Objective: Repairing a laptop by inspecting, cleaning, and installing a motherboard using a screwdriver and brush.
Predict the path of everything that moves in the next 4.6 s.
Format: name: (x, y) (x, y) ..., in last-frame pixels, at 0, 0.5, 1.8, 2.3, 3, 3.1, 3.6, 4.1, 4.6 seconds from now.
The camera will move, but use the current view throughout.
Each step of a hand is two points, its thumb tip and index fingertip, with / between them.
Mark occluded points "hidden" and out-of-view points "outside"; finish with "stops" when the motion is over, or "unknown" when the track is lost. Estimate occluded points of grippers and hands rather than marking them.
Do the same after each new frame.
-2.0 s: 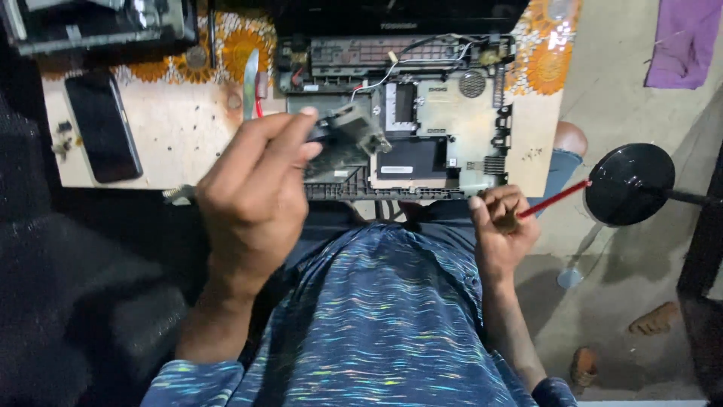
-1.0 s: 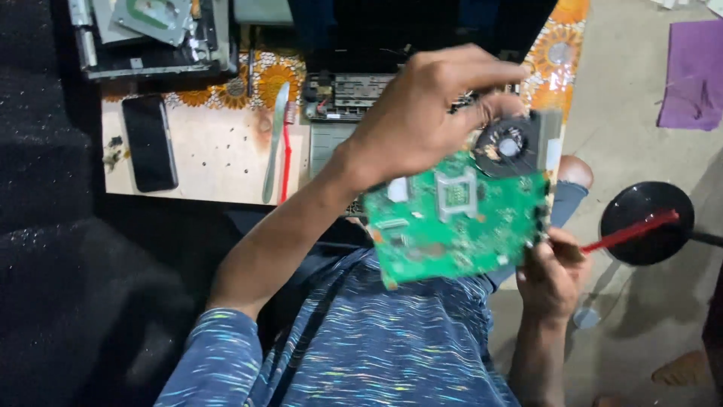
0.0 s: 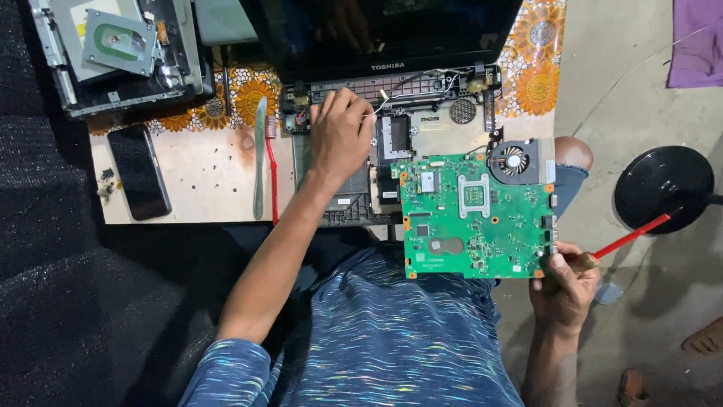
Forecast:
green motherboard with fan: (477, 213) (472, 216) (449, 168) (446, 170) (447, 166) (446, 167) (438, 161) stops
red screwdriver: (621, 241) (616, 244) (577, 190) (575, 189) (569, 184) (568, 185) (558, 173) stops
left hand: (372, 115)/(368, 116) (367, 126)/(377, 106) (343, 115)/(346, 114) (335, 111)/(339, 111) (411, 228)/(391, 178) (406, 227)/(391, 180) (399, 218)/(384, 176) (396, 214)/(380, 176) (328, 129)/(330, 118)
right hand: (554, 259)/(554, 246) (549, 261)/(549, 249) (517, 209)/(519, 200) (515, 209)/(516, 198) (513, 203)/(515, 191) (512, 203)/(514, 191) (502, 197)/(506, 187) stops

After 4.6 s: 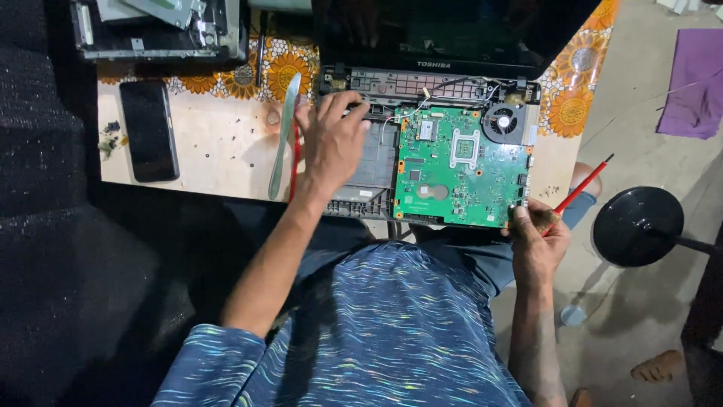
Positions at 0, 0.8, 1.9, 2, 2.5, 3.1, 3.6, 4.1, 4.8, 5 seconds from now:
red screwdriver: (576, 192) (578, 192) (545, 193) (539, 194) (515, 190) (531, 194) (561, 194) (553, 192) (547, 198) (547, 198)
left hand: (363, 117)/(367, 106) (383, 161)/(366, 144) (420, 214)/(409, 175) (420, 215)/(411, 173) (421, 214)/(412, 175) (424, 213)/(413, 179) (419, 212)/(410, 184) (416, 212)/(407, 188) (412, 214)/(404, 192) (414, 217)/(405, 195)
right hand: (520, 206)/(524, 200) (520, 202)/(523, 201) (516, 205)/(519, 204) (514, 205)/(518, 204) (522, 223)/(529, 204) (520, 206)/(525, 200) stops

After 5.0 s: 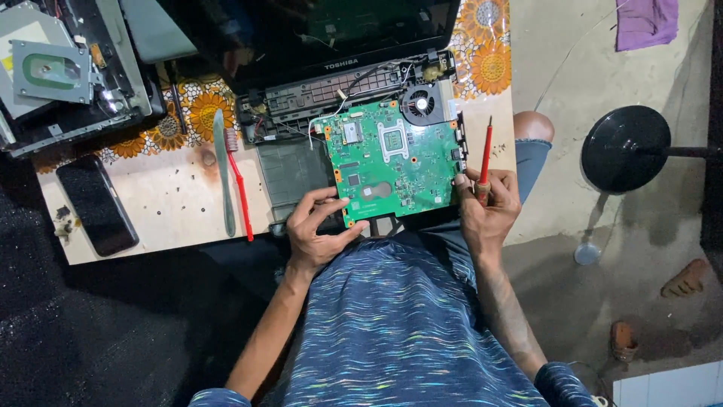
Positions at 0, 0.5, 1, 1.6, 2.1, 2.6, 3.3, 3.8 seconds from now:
red screwdriver: (486, 163) (484, 155) (481, 153) (484, 153) (484, 149) (488, 149) (480, 147) (492, 141)

